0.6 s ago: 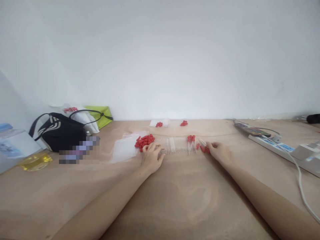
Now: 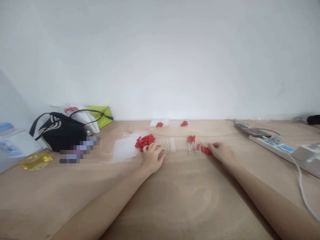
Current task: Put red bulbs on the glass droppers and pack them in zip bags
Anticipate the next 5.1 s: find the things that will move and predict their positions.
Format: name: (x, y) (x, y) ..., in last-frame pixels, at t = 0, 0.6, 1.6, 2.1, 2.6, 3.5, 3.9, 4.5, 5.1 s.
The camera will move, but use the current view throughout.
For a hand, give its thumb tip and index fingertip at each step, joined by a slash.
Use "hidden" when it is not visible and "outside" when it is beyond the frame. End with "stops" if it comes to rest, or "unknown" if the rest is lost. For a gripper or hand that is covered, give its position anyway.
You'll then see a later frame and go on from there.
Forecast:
red rubber bulb: (203, 149) (204, 149) (199, 142) (181, 158) (182, 160) (185, 161) (185, 165) (185, 166) (213, 143)
glass dropper tube: hidden hidden (168, 143) (173, 156) (173, 160) (175, 162) (174, 164) (174, 165) (205, 137)
left hand: (163, 155)/(165, 151) (164, 146)/(164, 147) (171, 138)/(169, 141) (168, 159)/(173, 159) (170, 160)/(173, 162) (172, 163)/(173, 165) (170, 164)/(171, 168) (171, 164)/(171, 169) (166, 157)/(166, 147)
right hand: (209, 145)/(210, 149) (202, 148)/(206, 152) (200, 144)/(200, 147) (183, 161)/(177, 157) (180, 163)/(176, 160) (180, 165)/(181, 165) (179, 168)/(180, 168) (179, 170)/(180, 169) (205, 142)/(205, 140)

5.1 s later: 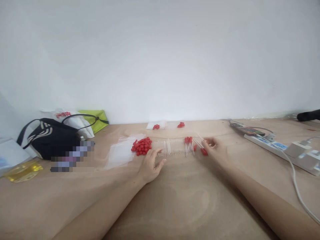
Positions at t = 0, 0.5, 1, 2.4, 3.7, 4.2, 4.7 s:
red rubber bulb: (209, 144) (202, 148) (202, 151) stops
glass dropper tube: (201, 138) (196, 143) hidden hidden (198, 144) stops
red rubber bulb: (195, 148) (195, 148) (194, 148) (197, 142) (179, 166) stops
left hand: (163, 160)/(163, 150) (166, 164)/(168, 162) (166, 159)/(165, 160) unknown
right hand: (202, 143)/(202, 142) (198, 146)/(200, 150) (196, 150)/(195, 150) (197, 145)/(199, 147) (177, 166)/(174, 168) (177, 169)/(175, 170) (175, 169)/(171, 169)

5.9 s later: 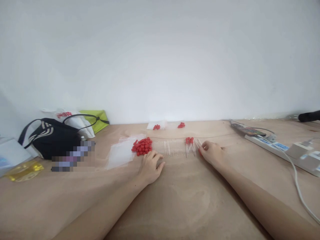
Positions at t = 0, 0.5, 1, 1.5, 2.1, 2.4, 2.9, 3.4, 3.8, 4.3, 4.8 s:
glass dropper tube: hidden hidden hidden hidden (193, 151) (190, 154) (189, 157) (179, 164) (177, 163) (177, 168) (177, 171)
red rubber bulb: hidden hidden hidden hidden (146, 145) (149, 144) (164, 154) (168, 166) (168, 162) (169, 168) (169, 171)
left hand: (162, 162)/(163, 160) (163, 163)/(163, 162) (163, 163)/(163, 163) (163, 164)/(163, 163) (149, 146)/(147, 147) (152, 146)/(149, 148) (160, 155)/(161, 156) (169, 167)/(171, 166) (168, 163)/(170, 164) (170, 168)/(173, 171) (172, 172)/(174, 175)
right hand: (203, 148)/(202, 149) (199, 145)/(200, 147) (194, 143)/(196, 144) unknown

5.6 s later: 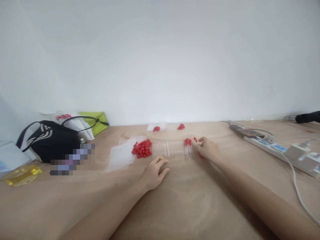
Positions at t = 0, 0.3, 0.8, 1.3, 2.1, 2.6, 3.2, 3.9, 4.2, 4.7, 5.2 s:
glass dropper tube: (199, 146) (195, 149) hidden hidden (192, 149) (192, 149) (192, 149) (192, 149) (192, 149) (192, 149) hidden
glass dropper tube: hidden hidden hidden (188, 152) (183, 163) (179, 162) (177, 162) (179, 171) (179, 174) (178, 173) (201, 144)
red rubber bulb: hidden hidden hidden hidden (147, 141) (167, 162) (168, 161) (171, 171) (171, 173) (171, 172) (197, 138)
left hand: (167, 169)/(170, 164) (167, 170)/(170, 168) (167, 170)/(170, 169) (157, 158)/(158, 159) (151, 138)/(148, 136) (166, 161)/(167, 159) (168, 163)/(172, 164) (173, 172)/(175, 174) (174, 175)/(175, 178) (174, 174)/(174, 177) (168, 171)/(169, 160)
right hand: (197, 143)/(198, 143) (195, 146)/(195, 148) (194, 148)/(194, 151) (193, 147)/(195, 151) (191, 166)/(194, 168) (184, 163)/(186, 166) (182, 165)/(180, 168) (182, 171)/(180, 174) (183, 173)/(182, 178) (179, 174)/(179, 178) (199, 144)/(200, 144)

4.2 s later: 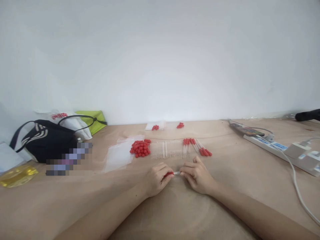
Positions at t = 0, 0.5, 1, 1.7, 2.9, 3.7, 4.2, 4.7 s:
glass dropper tube: (178, 173) (177, 173) (201, 142) hidden hidden (203, 148) stops
red rubber bulb: (170, 173) (169, 172) (197, 137) (199, 141) stops
glass dropper tube: hidden hidden hidden hidden (186, 151) (187, 157) (181, 166) (174, 157)
red rubber bulb: hidden hidden hidden hidden hidden (143, 137) (147, 135) (162, 160)
left hand: (173, 175)/(174, 177) (173, 174)/(173, 176) (166, 171)/(168, 159) (167, 170)/(169, 163) (167, 170)/(169, 169) (146, 138)/(146, 139) (148, 134)/(148, 134) (163, 164)/(165, 162)
right hand: (182, 173)/(181, 177) (178, 174)/(178, 178) (199, 143)/(199, 143) (185, 145)/(188, 145) (189, 148)/(192, 152) (193, 158)/(192, 158) (187, 164)/(189, 167) (180, 160)/(176, 161)

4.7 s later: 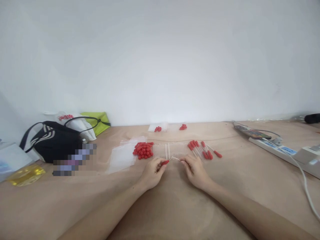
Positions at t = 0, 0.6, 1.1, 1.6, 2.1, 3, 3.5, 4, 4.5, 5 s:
glass dropper tube: (177, 159) (175, 165) (177, 172) (177, 176) (177, 173) (201, 150) hidden hidden hidden hidden
red rubber bulb: (165, 163) (166, 165) (168, 173) (167, 176) (168, 173) (197, 143) (199, 143) stops
glass dropper tube: hidden hidden hidden hidden hidden hidden hidden (190, 155) (190, 156) (184, 162)
left hand: (166, 166)/(168, 164) (168, 168)/(170, 167) (170, 174)/(173, 176) (171, 178)/(173, 178) (171, 174)/(168, 177) (171, 176)/(173, 170) (171, 176)/(172, 172) (171, 176)/(173, 172) (159, 158)/(159, 158) (155, 141)/(152, 142)
right hand: (184, 162)/(179, 164) (181, 168)/(176, 169) (183, 172)/(179, 175) (178, 173)/(177, 180) (178, 174)/(179, 177) (198, 147)/(199, 147) (196, 148)/(196, 154) (198, 150)/(198, 155) (195, 148)/(198, 154) (192, 166)/(195, 170)

